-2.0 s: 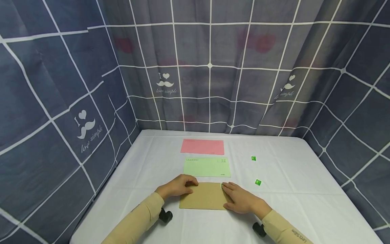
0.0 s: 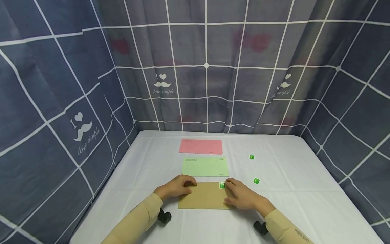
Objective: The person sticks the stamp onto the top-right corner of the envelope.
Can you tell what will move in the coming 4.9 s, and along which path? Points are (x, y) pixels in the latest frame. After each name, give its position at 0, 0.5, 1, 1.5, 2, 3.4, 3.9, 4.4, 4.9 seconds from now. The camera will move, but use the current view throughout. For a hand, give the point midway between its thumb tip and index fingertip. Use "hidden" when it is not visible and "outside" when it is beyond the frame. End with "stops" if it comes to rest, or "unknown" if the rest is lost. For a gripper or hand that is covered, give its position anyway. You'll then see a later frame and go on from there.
left hand: (192, 191) (192, 193) (192, 196) (192, 194) (193, 176) (189, 172) (189, 173) (190, 176) (189, 179)
right hand: (224, 192) (230, 184) (236, 181) (243, 181) (247, 183) (249, 183) (257, 179) (261, 180) (260, 182)

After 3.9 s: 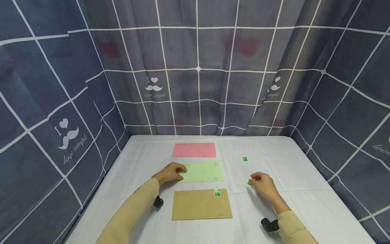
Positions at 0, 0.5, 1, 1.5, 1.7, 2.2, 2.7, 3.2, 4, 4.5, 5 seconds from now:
left hand: (183, 177) (184, 180) (183, 183) stops

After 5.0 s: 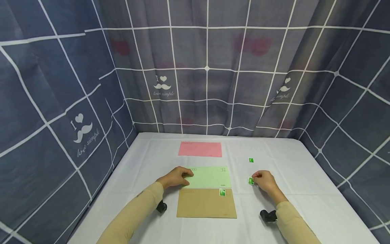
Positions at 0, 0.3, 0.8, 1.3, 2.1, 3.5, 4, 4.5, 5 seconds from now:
green postage stamp: (251, 181) (250, 181) (246, 179) (241, 175) (234, 172) (222, 168) (219, 169) stops
right hand: (254, 181) (252, 180) (249, 178) (243, 175) (235, 171) (222, 167) (219, 168) stops

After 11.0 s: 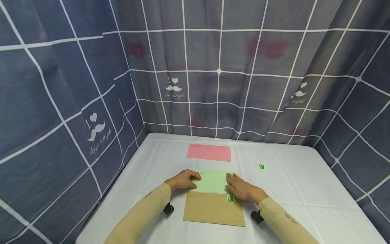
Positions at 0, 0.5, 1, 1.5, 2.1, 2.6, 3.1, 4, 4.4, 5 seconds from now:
left hand: (198, 187) (198, 187) (197, 187) (200, 183) (203, 166) (201, 160) (199, 158) (196, 158) (196, 159) (197, 161)
right hand: (226, 183) (225, 183) (228, 180) (231, 180) (233, 182) (233, 182) (233, 182) (232, 181) (234, 178) (264, 171)

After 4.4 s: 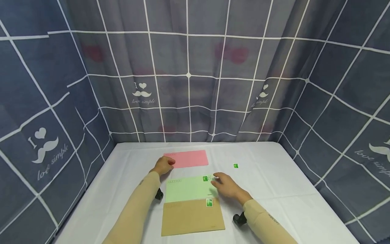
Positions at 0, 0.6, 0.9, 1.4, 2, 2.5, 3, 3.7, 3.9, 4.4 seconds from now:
pink envelope: (186, 159) (187, 160) (187, 161) (189, 164) (189, 168) stops
left hand: (171, 166) (173, 168) (173, 169) (175, 173) (174, 176) stops
right hand: (211, 180) (239, 170) (242, 170) (240, 170) (240, 169) stops

